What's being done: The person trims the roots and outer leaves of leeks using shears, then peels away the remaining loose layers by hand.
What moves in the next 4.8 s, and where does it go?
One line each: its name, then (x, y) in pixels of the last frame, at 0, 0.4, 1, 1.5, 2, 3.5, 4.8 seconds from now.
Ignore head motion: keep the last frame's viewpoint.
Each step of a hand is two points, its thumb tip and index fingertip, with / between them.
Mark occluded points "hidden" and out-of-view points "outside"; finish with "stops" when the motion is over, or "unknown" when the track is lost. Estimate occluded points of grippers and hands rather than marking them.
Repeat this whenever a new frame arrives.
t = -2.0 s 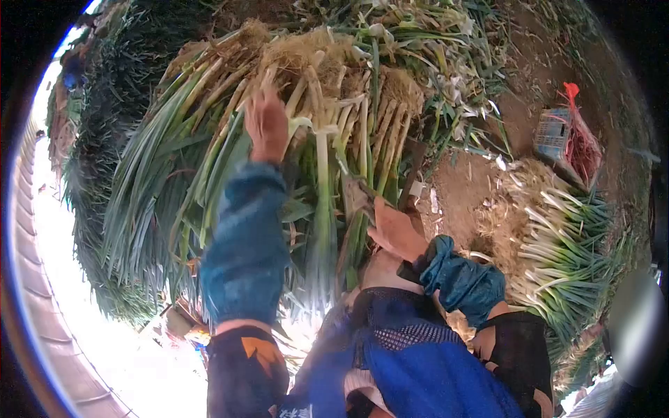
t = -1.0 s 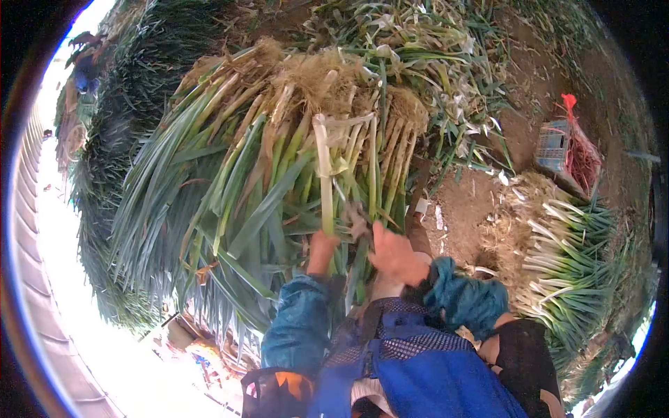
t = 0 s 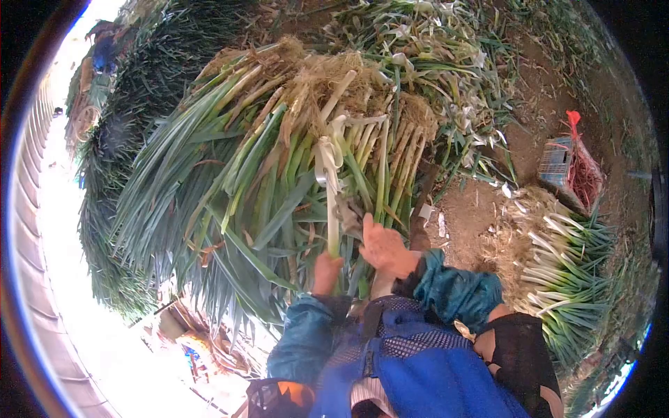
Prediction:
cloth-wrapped metal trimming tool: (348, 216) (347, 193) (369, 207) (375, 198) (370, 194) (334, 214) (321, 189)
leek with white stalk: (333, 225) (337, 229) (339, 203) (398, 203) (399, 196) stops
leek with white stalk: hidden hidden hidden hidden (290, 148) (298, 165) (307, 232)
left hand: (342, 261)/(337, 257) (344, 260)/(336, 257) (344, 234)/(336, 229) (379, 243)/(373, 241) (288, 158)/(278, 157) (303, 191)/(299, 186) (318, 281)/(313, 250)
right hand: (367, 241)/(371, 218) (362, 222)/(370, 207) (379, 242)/(389, 226) (393, 224)/(403, 213) (381, 233)/(391, 207) (360, 242)/(363, 228) (339, 214)/(344, 194)

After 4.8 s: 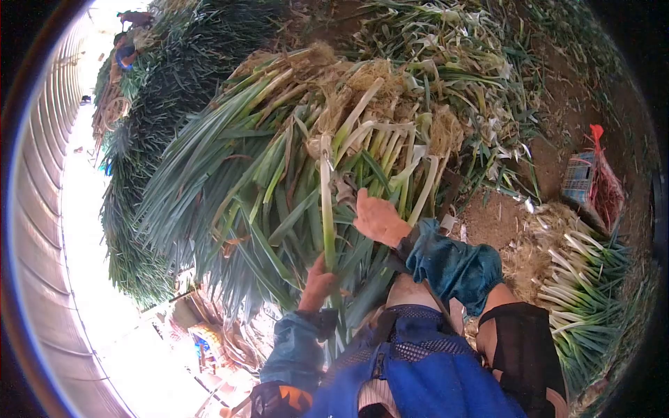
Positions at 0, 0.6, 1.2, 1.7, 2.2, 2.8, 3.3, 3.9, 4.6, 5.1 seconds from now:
cloth-wrapped metal trimming tool: (344, 189) (433, 181) (352, 199) (375, 216) (361, 193) (380, 220) (371, 187) (376, 237) (364, 177) (352, 172)
leek with white stalk: (328, 230) (395, 192) (402, 177) stops
leek with white stalk: hidden hidden hidden (332, 163) (332, 163) (352, 188) (348, 204) (349, 206) (344, 199) (329, 213)
left hand: (334, 279)/(333, 249) (379, 237)/(378, 223) (327, 205)/(328, 200) (341, 197)/(346, 187) (331, 188)/(315, 181) (352, 215)/(350, 211) (350, 234)/(334, 220) (260, 81)/(257, 69) (351, 224)/(343, 219) (344, 245)/(343, 240)
right hand: (360, 215)/(366, 196) (433, 210)/(443, 199) (369, 235)/(377, 208) (388, 253)/(395, 231) (373, 223)/(383, 207) (391, 260)/(402, 228) (382, 221)/(390, 198) (392, 269)/(399, 240) (376, 207)/(384, 191) (367, 200)/(373, 186)

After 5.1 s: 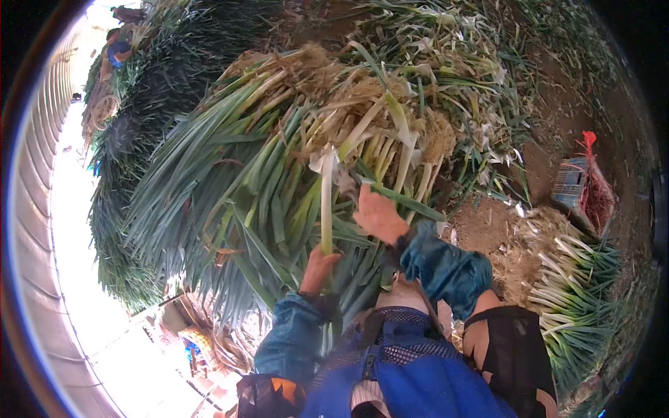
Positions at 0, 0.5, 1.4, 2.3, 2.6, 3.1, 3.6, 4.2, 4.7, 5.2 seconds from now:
cloth-wrapped metal trimming tool: (347, 183) (384, 191) (364, 230) (378, 238) (386, 177) (382, 179) (401, 205) (389, 219) (346, 248) (340, 211)
leek with white stalk: (326, 230) (368, 217) (408, 220) (408, 220) (408, 220) (408, 220) hidden hidden hidden hidden
leek with white stalk: (308, 201) (308, 201) (342, 179) (360, 217) (362, 224) (356, 229) (387, 208) (364, 205) stops
leek with white stalk: hidden hidden hidden hidden hidden hidden hidden (285, 160) (316, 199) (316, 216)
left hand: (338, 257)/(336, 251) (367, 245)/(361, 238) (333, 202)/(320, 186) (351, 250)/(337, 238) (353, 258)/(339, 246) (351, 273)/(341, 256) (371, 239)/(366, 228) (277, 177)/(273, 176) (323, 236)/(310, 221) (323, 249)/(312, 237)
right hand: (361, 212)/(368, 198) (392, 229)/(403, 207) (373, 265)/(382, 241) (389, 270)/(398, 252) (391, 203)/(398, 196) (387, 211)/(396, 198) (408, 232)/(420, 212) (394, 254)/(405, 233) (366, 281)/(372, 255) (357, 242)/(363, 219)

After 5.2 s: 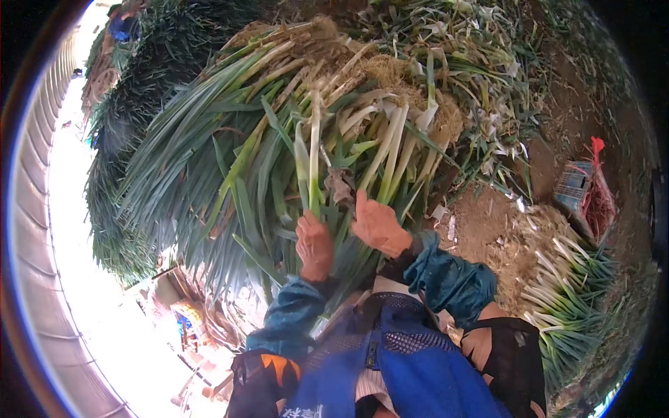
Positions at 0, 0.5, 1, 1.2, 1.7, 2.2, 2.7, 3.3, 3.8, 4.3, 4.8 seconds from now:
cloth-wrapped metal trimming tool: (340, 186) (323, 179) (335, 229) (416, 173) (387, 194) (345, 207) (369, 192) (347, 210) (340, 198) (329, 165) (384, 186)
leek with white stalk: (314, 188) (301, 216) (348, 201) (378, 200) (401, 200) stops
leek with white stalk: hidden hidden hidden hidden (289, 137) (325, 159) (317, 131) (318, 196) (311, 219) (309, 222) (355, 219)
left hand: (320, 225)/(309, 213) (324, 259)/(310, 250) (348, 260)/(343, 246) (372, 251)/(365, 236) (278, 151)/(276, 150) (316, 234)/(314, 230) (315, 153)/(308, 147) (324, 234)/(317, 228) (321, 251)/(314, 242) (320, 256)/(316, 247) (345, 226)/(340, 220)
right hand: (355, 220)/(364, 196) (338, 207)/(346, 183) (361, 261)/(368, 227) (416, 205)/(431, 189) (392, 236)/(406, 208) (359, 246)/(370, 211) (378, 234)/(390, 203) (363, 242)/(375, 212) (356, 233)/(367, 209) (346, 198)/(357, 173) (392, 215)/(402, 197)

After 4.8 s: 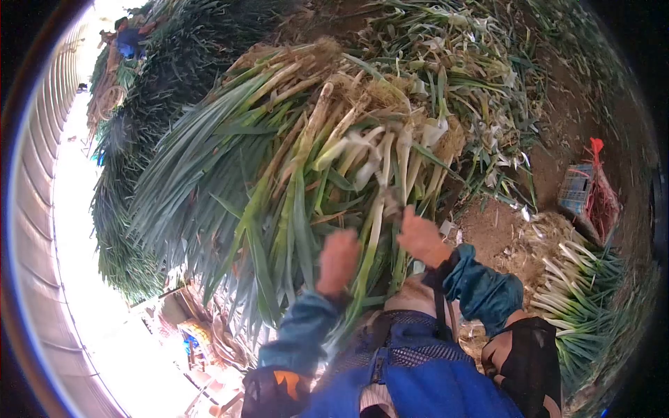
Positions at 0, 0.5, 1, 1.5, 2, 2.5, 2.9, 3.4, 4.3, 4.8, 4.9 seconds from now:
cloth-wrapped metal trimming tool: (393, 204) (380, 223) (379, 260) (370, 243) (372, 235) (366, 227) (361, 251) (361, 210) (364, 217) (364, 181) (374, 166)
leek with white stalk: (373, 235) (410, 221) (410, 221) (410, 221) (410, 221) (410, 221) (410, 221) (410, 221) (410, 221) (410, 221) hidden
leek with white stalk: (300, 162) (340, 191) (351, 193) (346, 188) (344, 197) (340, 195) (339, 202) (337, 226) (336, 229) (341, 235) (350, 234)
left hand: (356, 244)/(352, 238) (343, 218)/(331, 211) (357, 222)/(344, 216) (349, 220)/(332, 212) (349, 227)/(332, 216) (344, 230)/(329, 220) (343, 230)/(326, 223) (341, 263)/(331, 249) (340, 266)/(342, 260) (339, 269)/(347, 263) (345, 277)/(351, 264)
right hand: (402, 232)/(411, 214) (389, 265)/(402, 233) (392, 291)/(402, 268) (381, 280)/(392, 251) (385, 271)/(394, 251) (377, 263)/(390, 233) (375, 291)/(384, 265) (371, 243)/(385, 215) (378, 250)/(388, 234) (376, 211)/(388, 188) (382, 201)/(392, 178)

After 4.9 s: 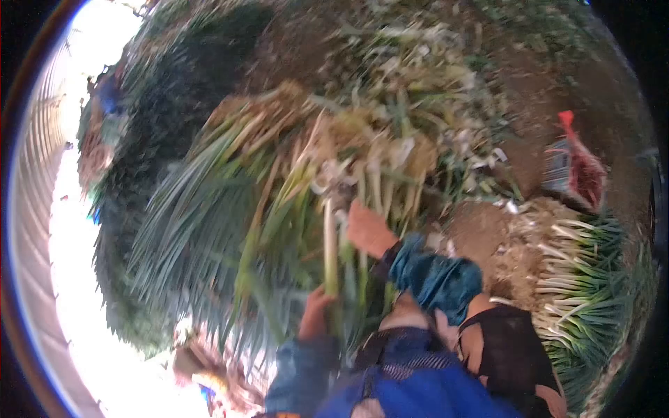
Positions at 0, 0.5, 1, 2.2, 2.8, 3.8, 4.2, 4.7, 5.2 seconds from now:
cloth-wrapped metal trimming tool: (341, 196) (378, 209) (379, 219) (380, 250) (357, 252) (357, 254) (352, 226) (349, 204) (379, 208)
leek with white stalk: (330, 261) (354, 223) (358, 251) (368, 223) (368, 223) (368, 223) (368, 223) hidden hidden
leek with white stalk: (252, 236) (252, 236) (252, 236) (274, 241) (323, 226) (322, 241) (321, 256) (323, 268) (359, 266)
left hand: (331, 300)/(335, 288) (354, 259)/(352, 236) (359, 287)/(355, 267) (271, 258)/(262, 255) (320, 243)/(314, 241) (327, 263)/(309, 244) (326, 280)/(317, 267) (329, 292)/(322, 276) (274, 214)/(275, 215)
right hand: (353, 227)/(359, 204) (383, 245)/(398, 228) (394, 243)/(398, 229) (388, 280)/(398, 262) (372, 284)/(380, 259) (372, 281)/(381, 262) (364, 258)/(374, 235) (362, 230)/(368, 217) (391, 237)/(399, 216)

